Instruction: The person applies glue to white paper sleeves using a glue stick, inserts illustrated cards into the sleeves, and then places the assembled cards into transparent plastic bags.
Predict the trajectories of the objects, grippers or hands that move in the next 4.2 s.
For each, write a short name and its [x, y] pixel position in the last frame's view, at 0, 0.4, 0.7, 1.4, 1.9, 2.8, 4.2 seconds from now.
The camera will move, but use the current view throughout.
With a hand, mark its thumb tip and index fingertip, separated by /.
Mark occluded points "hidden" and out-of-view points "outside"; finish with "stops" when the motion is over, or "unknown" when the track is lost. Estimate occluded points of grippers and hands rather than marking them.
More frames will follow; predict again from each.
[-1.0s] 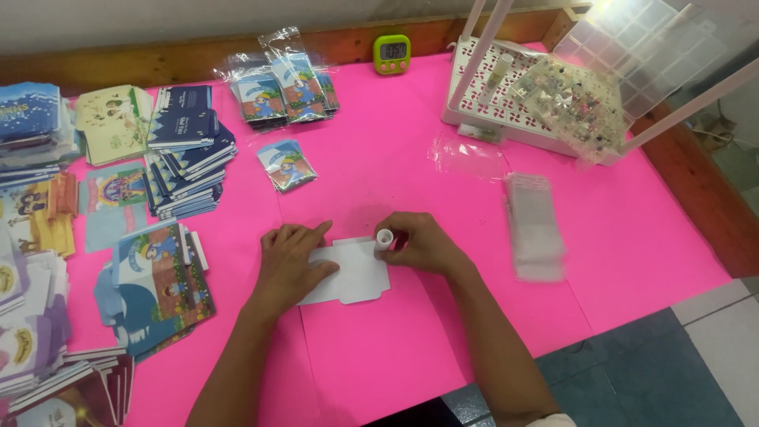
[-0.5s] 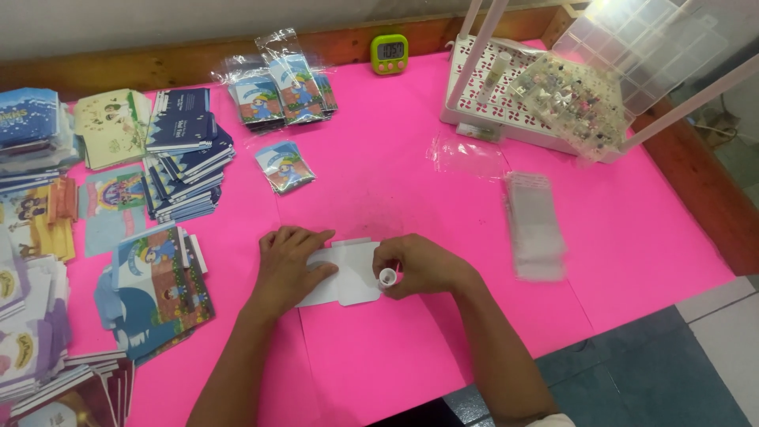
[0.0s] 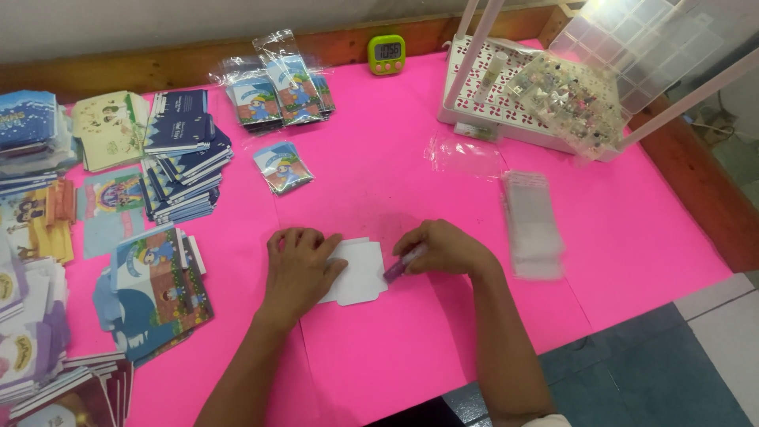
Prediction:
purple glue stick: [403, 263] [411, 190] [398, 197] stops
left hand: [339, 260]/[337, 240] [338, 262]/[342, 255] [343, 267]/[359, 249] [347, 268]/[360, 252] [347, 267]/[356, 253] [329, 249]/[308, 238] [361, 287]/[365, 264]
right hand: [411, 276]/[398, 260] [408, 198]/[417, 162] [390, 206]/[393, 184] [401, 242]/[392, 229] [384, 250]/[372, 239] [377, 291]/[358, 248] [374, 266]/[360, 233]

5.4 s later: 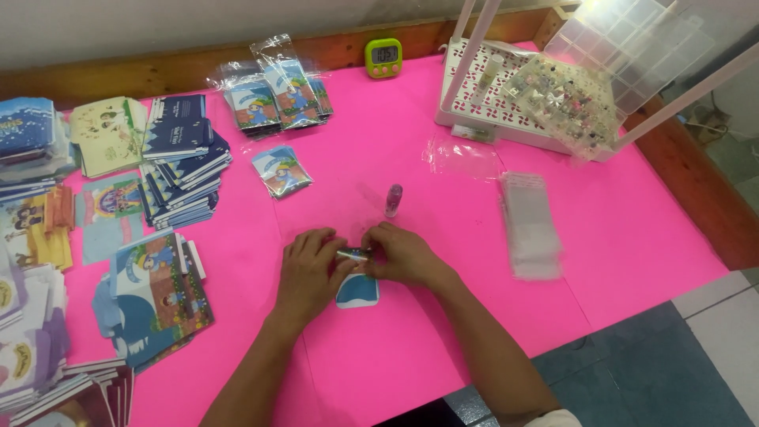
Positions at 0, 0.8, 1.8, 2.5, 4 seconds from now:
illustrated paper sleeve with white inside: [356, 280] [333, 240] [339, 244] [334, 242] [301, 222]
transparent plastic bag: [461, 159] [461, 159] [442, 173] [361, 249] [357, 266]
left hand: [353, 262]/[344, 245] [332, 250]/[321, 223] [334, 254]/[345, 248] [325, 244]/[344, 249] [291, 232]/[309, 221]
right hand: [365, 274]/[364, 249] [362, 238]/[362, 242] [461, 178]/[456, 172] [361, 246]/[365, 212] [353, 250]/[354, 240]

